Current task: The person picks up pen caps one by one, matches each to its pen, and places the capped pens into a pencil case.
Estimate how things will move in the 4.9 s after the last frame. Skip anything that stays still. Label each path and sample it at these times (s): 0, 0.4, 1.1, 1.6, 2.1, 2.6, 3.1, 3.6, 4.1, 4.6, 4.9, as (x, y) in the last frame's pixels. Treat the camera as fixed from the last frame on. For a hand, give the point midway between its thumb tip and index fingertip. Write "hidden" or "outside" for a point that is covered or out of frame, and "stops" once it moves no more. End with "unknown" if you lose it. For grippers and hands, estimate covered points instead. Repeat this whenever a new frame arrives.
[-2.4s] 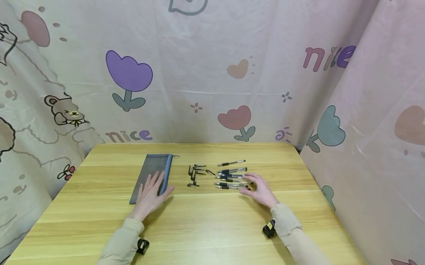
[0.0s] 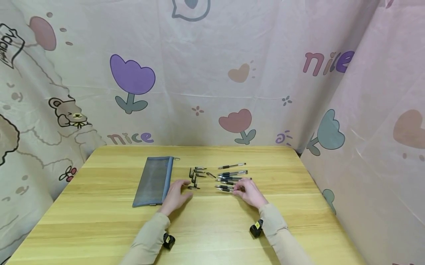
clear pen cap with black clip: (193, 188) (193, 188) (193, 188) (193, 189) (193, 190) (196, 192) (202, 191) stops
left hand: (186, 190) (186, 188) (187, 190) (189, 192) (189, 194) (191, 195) (197, 194) stops

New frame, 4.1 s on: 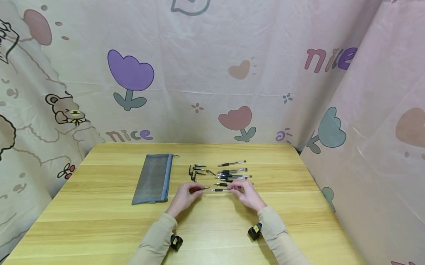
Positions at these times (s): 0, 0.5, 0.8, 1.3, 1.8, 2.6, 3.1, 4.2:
clear pen with black grip: (226, 190) (226, 190) (227, 189) (224, 191) (223, 192) (221, 194) (219, 195) (217, 202)
clear pen cap with black clip: (204, 190) (205, 190) (205, 189) (207, 191) (206, 194) (205, 196) (203, 196) (200, 202)
left hand: (199, 192) (201, 193) (200, 192) (202, 194) (201, 197) (200, 199) (198, 200) (195, 206)
right hand: (225, 192) (224, 192) (225, 192) (223, 193) (220, 195) (218, 197) (216, 198) (226, 204)

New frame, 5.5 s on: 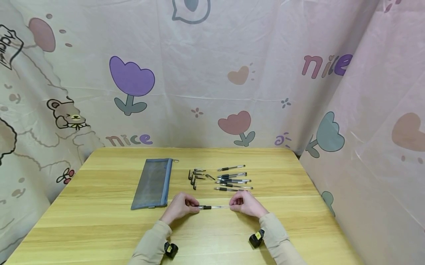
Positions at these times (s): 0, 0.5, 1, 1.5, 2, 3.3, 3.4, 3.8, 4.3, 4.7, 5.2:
left hand: (195, 211) (195, 211) (194, 209) (194, 205) (194, 204) (189, 196) (188, 195) (187, 190) (190, 186) stops
right hand: (226, 210) (226, 205) (232, 192) (230, 193) (229, 193) (228, 193) (228, 193) (230, 191) stops

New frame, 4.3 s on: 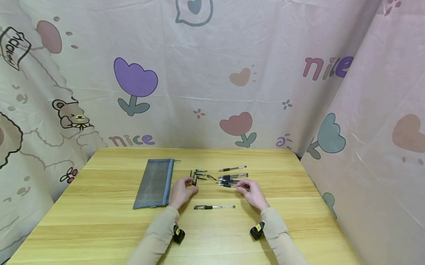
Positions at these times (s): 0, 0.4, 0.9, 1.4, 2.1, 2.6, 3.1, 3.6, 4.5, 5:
clear pen with black grip: (236, 187) (237, 187) (237, 187) (237, 187) (233, 188) (230, 188) (229, 188) (228, 188) (224, 190) (224, 189)
clear pen cap with black clip: (196, 184) (196, 183) (197, 183) (198, 184) (199, 183) (204, 184) (205, 185) (207, 187) stops
left hand: (191, 186) (193, 184) (193, 185) (192, 186) (192, 186) (197, 188) (198, 188) stops
right hand: (233, 190) (234, 190) (234, 190) (234, 190) (230, 191) (227, 191) (226, 191) (225, 191) (221, 192) (220, 191)

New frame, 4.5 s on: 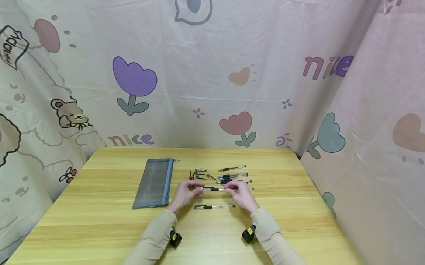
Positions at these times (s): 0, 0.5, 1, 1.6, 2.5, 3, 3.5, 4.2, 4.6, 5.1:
clear pen with black grip: (224, 190) (223, 189) (223, 190) (222, 190) (218, 197) (217, 201) stops
clear pen cap with black clip: (205, 188) (205, 189) (205, 190) (204, 189) (200, 195) (200, 201) stops
left hand: (199, 190) (199, 190) (200, 192) (199, 192) (193, 197) (194, 203) (194, 204) (194, 201) (193, 197) (192, 198)
right hand: (221, 192) (220, 191) (220, 191) (219, 191) (225, 201) (226, 205) (226, 205) (229, 196) (236, 187) (235, 187)

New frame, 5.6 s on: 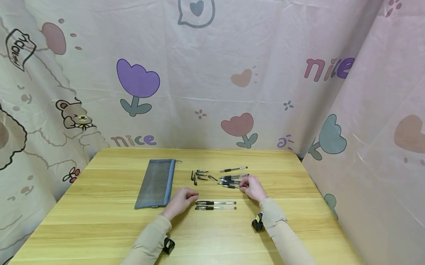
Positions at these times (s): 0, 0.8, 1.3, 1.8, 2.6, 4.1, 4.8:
clear pen cap with black clip: (195, 181) (195, 181) (195, 181) (195, 181) (195, 180) (189, 186) (204, 183)
left hand: (193, 198) (190, 194) (189, 188) (191, 184) (193, 183) (182, 190) (199, 187)

